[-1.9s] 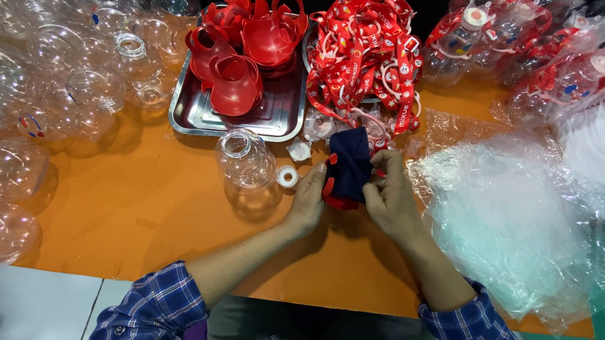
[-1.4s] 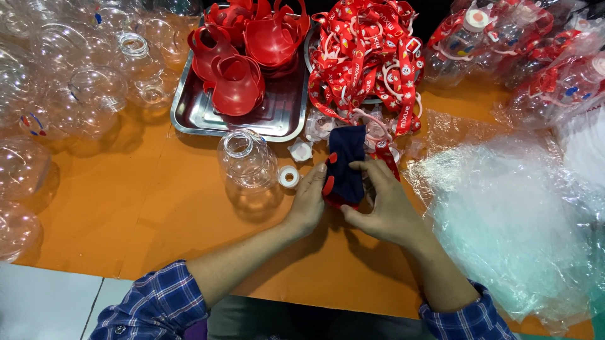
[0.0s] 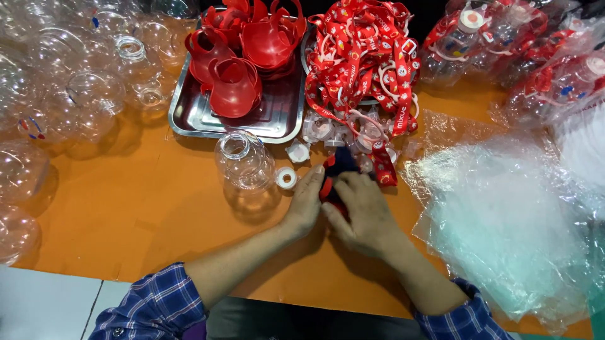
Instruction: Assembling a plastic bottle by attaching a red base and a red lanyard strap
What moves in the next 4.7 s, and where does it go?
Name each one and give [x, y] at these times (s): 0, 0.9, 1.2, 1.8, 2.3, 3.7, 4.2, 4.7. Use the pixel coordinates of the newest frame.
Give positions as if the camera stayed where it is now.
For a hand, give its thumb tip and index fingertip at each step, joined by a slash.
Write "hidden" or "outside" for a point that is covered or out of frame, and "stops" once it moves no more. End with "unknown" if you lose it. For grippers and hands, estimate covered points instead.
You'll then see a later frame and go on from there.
red plastic bottle base: [329, 186] [340, 177] [340, 179] [340, 199] stops
dark blue cloth: [342, 166] [332, 191] [331, 189] [353, 168] [355, 167] [351, 165] [350, 198] [357, 173]
left hand: [318, 168]/[333, 170] [315, 165]/[330, 169] [315, 167]/[331, 168] [329, 170]/[345, 169] [333, 170]/[348, 178] [334, 175]/[351, 175] [337, 176]/[352, 169] [330, 176]/[343, 167]
right hand: [324, 204]/[331, 185] [335, 205]/[328, 182] [334, 206]/[325, 193] [345, 184]/[338, 175] [348, 176]/[346, 168] [344, 184]/[339, 178] [344, 211]/[341, 204] [352, 192]/[353, 172]

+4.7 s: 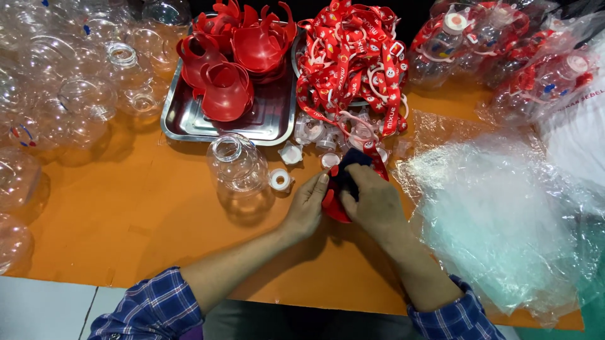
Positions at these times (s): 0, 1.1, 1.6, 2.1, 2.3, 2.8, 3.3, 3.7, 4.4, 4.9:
red plastic bottle base: [335, 200] [334, 199] [338, 202] [334, 200] [338, 189] [332, 197] [342, 202] [339, 203] [351, 187] [322, 172]
dark blue cloth: [350, 173] [343, 184] [342, 169] [345, 188] [340, 203] [341, 188] [345, 174] [345, 185] [370, 178] [325, 186]
left hand: [324, 177]/[336, 168] [327, 175]/[342, 173] [328, 176]/[344, 171] [327, 176]/[340, 169] [324, 174]/[339, 171] [324, 174]/[339, 172] [327, 177]/[344, 175] [330, 181]/[344, 176] [336, 183]/[344, 178] [326, 186]/[334, 185]
right hand: [345, 192]/[346, 172] [344, 206]/[344, 189] [339, 185]/[335, 173] [346, 208]/[345, 193] [340, 218]/[330, 210] [346, 204]/[338, 192] [341, 183]/[343, 173] [351, 203]/[345, 188] [348, 200]/[353, 178] [327, 193]/[318, 167]

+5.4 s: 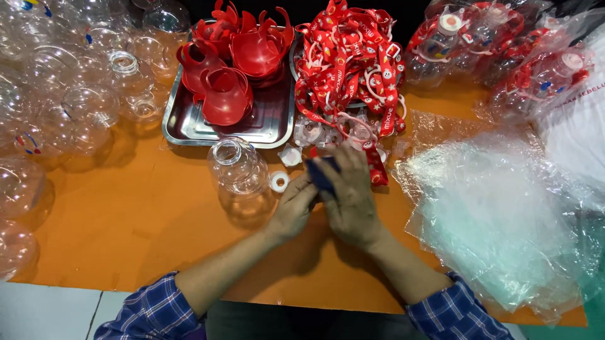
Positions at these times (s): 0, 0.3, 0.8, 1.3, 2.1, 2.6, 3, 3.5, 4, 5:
red plastic bottle base: [319, 168] [323, 172] [332, 179] [342, 187] [324, 184] [322, 186] [324, 185] [325, 175] [330, 189] [343, 201]
dark blue cloth: [322, 175] [328, 180] [335, 171] [360, 156] [326, 171] [324, 170] [329, 167] [344, 165] [353, 170] [348, 175]
left hand: [322, 181]/[335, 174] [323, 202]/[339, 202] [335, 197]/[342, 202] [327, 181]/[346, 177] [320, 168]/[329, 162] [319, 170]/[329, 164] [321, 168]/[329, 166] [310, 165]/[322, 157] [309, 173]/[321, 174] [334, 204]/[338, 212]
right hand: [322, 189]/[315, 157] [328, 196]/[317, 167] [334, 188]/[327, 160] [371, 168]/[351, 146] [330, 191]/[324, 159] [331, 187]/[322, 159] [331, 183]/[324, 156] [344, 183]/[347, 149] [362, 173]/[343, 167] [361, 167]/[345, 175]

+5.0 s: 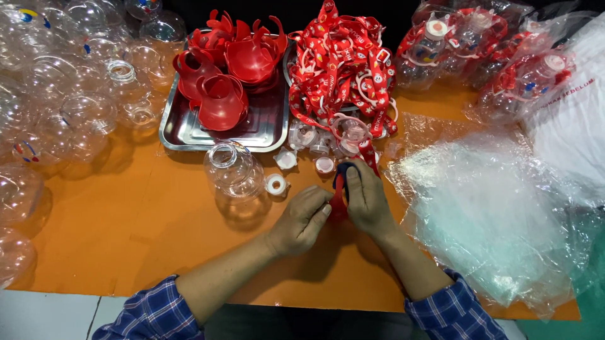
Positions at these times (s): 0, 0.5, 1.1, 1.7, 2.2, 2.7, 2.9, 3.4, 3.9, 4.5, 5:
red plastic bottle base: [337, 200] [335, 203] [327, 196] [319, 184] [319, 176] [320, 168] [319, 166] [318, 168] [318, 176] [317, 177] [332, 199]
dark blue cloth: [342, 175] [378, 167] [353, 171] [336, 186] [344, 181] [308, 202] [324, 190] [322, 186] [341, 170] [334, 171] [336, 171]
left hand: [329, 203]/[333, 210] [317, 196]/[327, 205] [307, 185]/[318, 192] [311, 181]/[324, 183] [332, 204]/[338, 204] [301, 171]/[309, 159] [304, 168]/[308, 161] [304, 171]/[309, 165] [300, 173]/[308, 163] [304, 180]/[319, 174] [323, 203]/[326, 213]
right hand: [355, 166]/[340, 175] [400, 153]/[372, 165] [357, 165]/[342, 174] [331, 188]/[332, 169] [337, 180]/[337, 165] [314, 210]/[302, 192] [323, 198]/[316, 183] [318, 196]/[321, 182] [344, 182]/[341, 151] [333, 185]/[328, 154] [342, 175]/[330, 153]

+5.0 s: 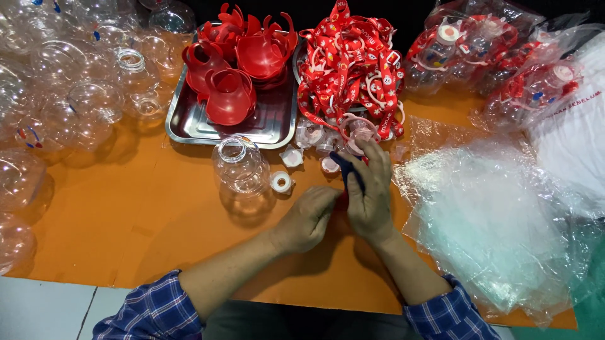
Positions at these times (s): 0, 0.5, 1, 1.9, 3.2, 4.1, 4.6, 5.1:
red plastic bottle base: [341, 198] [321, 180] [328, 187] hidden [316, 169] [311, 174] [311, 168] [322, 182]
dark blue cloth: [347, 170] [335, 175] [354, 170] [323, 166] [347, 176] [348, 187] [378, 176] [353, 182]
left hand: [332, 202]/[334, 212] [308, 174]/[321, 169] [303, 173]/[313, 173] [309, 166]/[319, 165] [309, 166]/[316, 158] [329, 182]/[322, 168] [315, 172]/[310, 161] [330, 184]/[328, 172]
right hand: [353, 174]/[341, 152] [333, 189]/[324, 162] [361, 167]/[346, 158] [328, 197]/[317, 173] [345, 176]/[342, 177] [359, 181]/[352, 167] [398, 163]/[390, 145] [344, 173]/[368, 149]

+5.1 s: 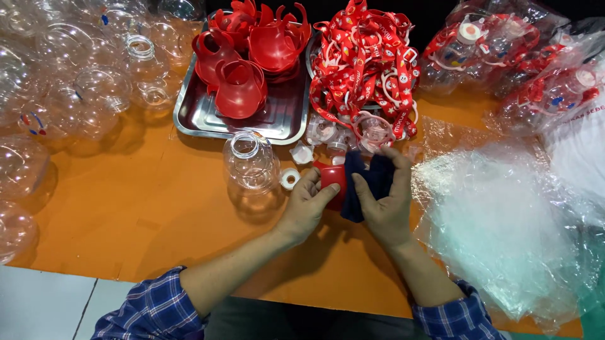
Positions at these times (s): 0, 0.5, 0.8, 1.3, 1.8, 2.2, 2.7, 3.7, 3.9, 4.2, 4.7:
red plastic bottle base: [332, 182] [333, 179] [327, 173] [327, 172] [332, 178] [313, 165] [323, 168] [332, 187] [328, 191] [325, 207] [326, 210]
dark blue cloth: [365, 184] [358, 184] [356, 180] [378, 170] [361, 172] [342, 171] [331, 171] [333, 215] [326, 228] [338, 196] [337, 189]
left hand: [341, 184]/[339, 172] [338, 183]/[337, 170] [334, 177]/[332, 165] [327, 178]/[325, 168] [335, 182]/[335, 169] [325, 180]/[326, 173] [333, 186]/[344, 175] [324, 167]/[339, 162] [327, 170]/[340, 172] [323, 175]/[340, 182] [323, 170]/[342, 180]
right hand: [356, 175]/[382, 150] [352, 182]/[363, 167] [357, 178]/[366, 170] [393, 164]/[394, 165] [361, 174]/[365, 156] [323, 202]/[317, 174] [334, 192]/[324, 167] [335, 208]/[331, 213] [325, 209]/[322, 218] [333, 196]/[335, 178] [330, 195]/[333, 179]

